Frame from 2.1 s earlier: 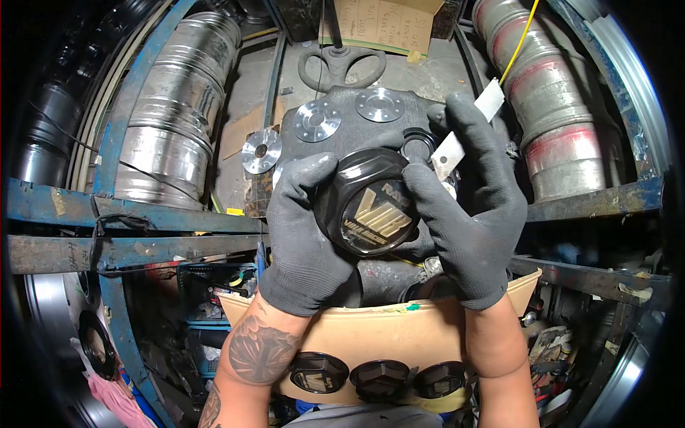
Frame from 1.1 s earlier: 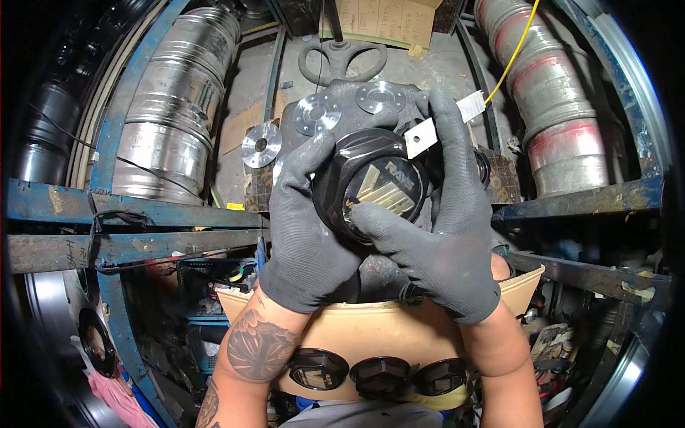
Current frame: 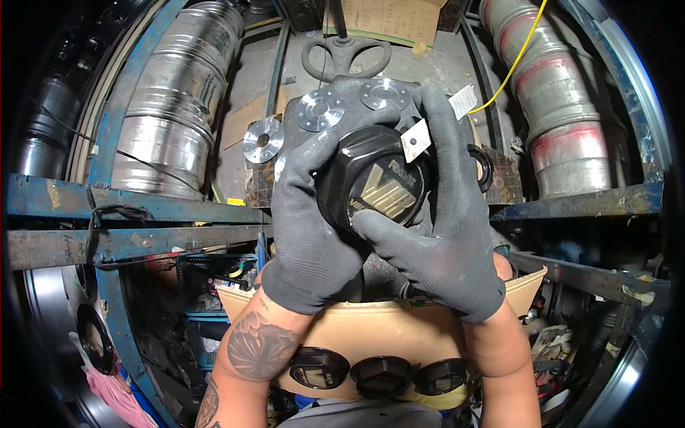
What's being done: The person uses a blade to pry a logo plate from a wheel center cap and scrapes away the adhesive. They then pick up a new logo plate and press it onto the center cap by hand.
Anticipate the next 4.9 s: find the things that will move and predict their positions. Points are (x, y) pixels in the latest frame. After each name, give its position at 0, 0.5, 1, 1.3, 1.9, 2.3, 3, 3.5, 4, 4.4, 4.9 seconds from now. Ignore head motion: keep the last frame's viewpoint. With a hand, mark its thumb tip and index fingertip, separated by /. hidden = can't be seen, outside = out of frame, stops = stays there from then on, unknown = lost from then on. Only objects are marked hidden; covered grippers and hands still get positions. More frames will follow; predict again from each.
black wheel center cap with RAYS logo: (371, 182) (370, 183) (368, 186) (371, 194) (365, 186) (356, 185) (345, 171) (341, 160) (282, 142) (289, 146) (340, 165)
flat metal blade: (439, 123) (443, 122) (477, 119) (519, 150) (523, 184) (482, 208) (416, 243) (423, 220) (395, 220) (384, 268) (427, 266)
left hand: (329, 149)/(371, 115) (345, 148)/(382, 113) (300, 134)/(378, 112) (306, 135)/(399, 129) (292, 125)/(377, 104) (274, 132)/(351, 98) (287, 124)/(363, 107) (264, 137)/(341, 97) (222, 148)/(286, 88) (227, 134)/(293, 82) (259, 123)/(352, 88)
right hand: (370, 221)/(431, 92) (378, 214)/(435, 88) (437, 172)/(468, 82) (516, 149)/(524, 85) (595, 190)/(561, 144) (531, 218)/(525, 158) (377, 258)/(392, 220) (405, 236)/(400, 188) (380, 228)/(364, 199) (371, 278)/(338, 259) (409, 272)/(405, 239)

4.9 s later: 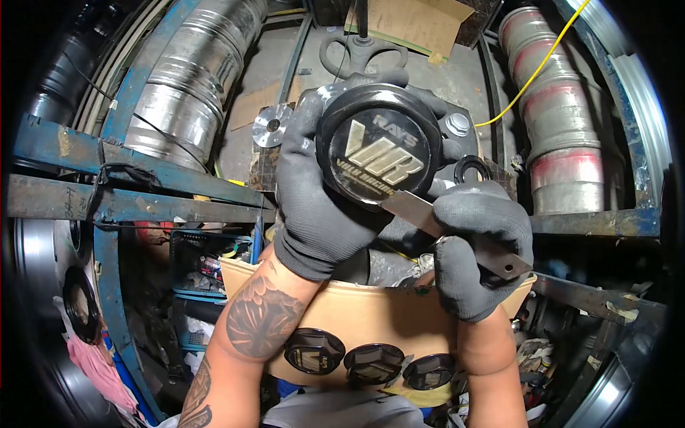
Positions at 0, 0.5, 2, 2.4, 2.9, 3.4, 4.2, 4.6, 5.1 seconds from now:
black wheel center cap with RAYS logo: (379, 147) (393, 164) (385, 158) (388, 159) (385, 158) (382, 158) (362, 153) stops
flat metal blade: (455, 235) (452, 248) (410, 233) (412, 232) (409, 235) (405, 235) (377, 225) (382, 226) (391, 234)
left hand: (310, 96)/(398, 82) (316, 103)/(396, 98) (329, 106)/(405, 100) (327, 122)/(387, 109) (331, 106)/(401, 96) (309, 121)/(354, 103) (304, 121)/(375, 109) (307, 119)/(367, 105) (303, 115)/(353, 95)
right hand: (436, 243)/(442, 207) (421, 259)/(425, 230) (390, 232)/(382, 210) (395, 236)/(386, 213) (389, 240)/(383, 214) (388, 235)/(381, 209) (371, 245)/(356, 216) (384, 240)/(370, 221) (393, 253)/(379, 230)

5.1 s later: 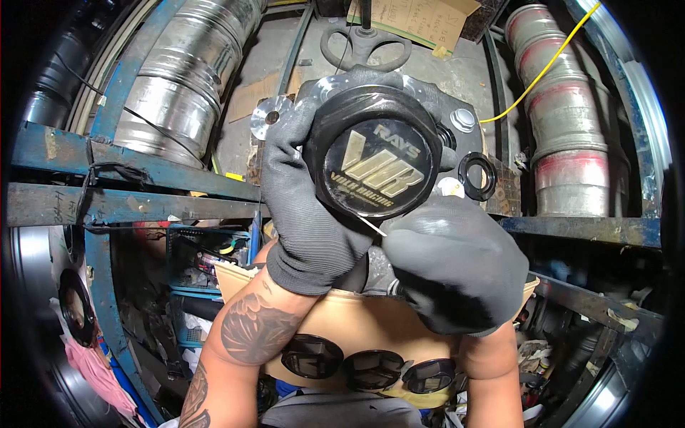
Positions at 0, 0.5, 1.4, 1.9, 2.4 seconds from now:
black wheel center cap with RAYS logo: (372, 154) (375, 161) (389, 164) (376, 153) (380, 157)
flat metal blade: (401, 248) (397, 271) (535, 202) (490, 181) (544, 167)
left hand: (303, 110)/(360, 88) (292, 125)/(341, 102) (306, 114)/(400, 93) (302, 120)/(357, 88) (297, 114)/(360, 94)
right hand: (402, 267)/(389, 246) (396, 305)/(397, 242) (497, 334)/(497, 175) (442, 334)/(440, 146) (579, 234)/(547, 121)

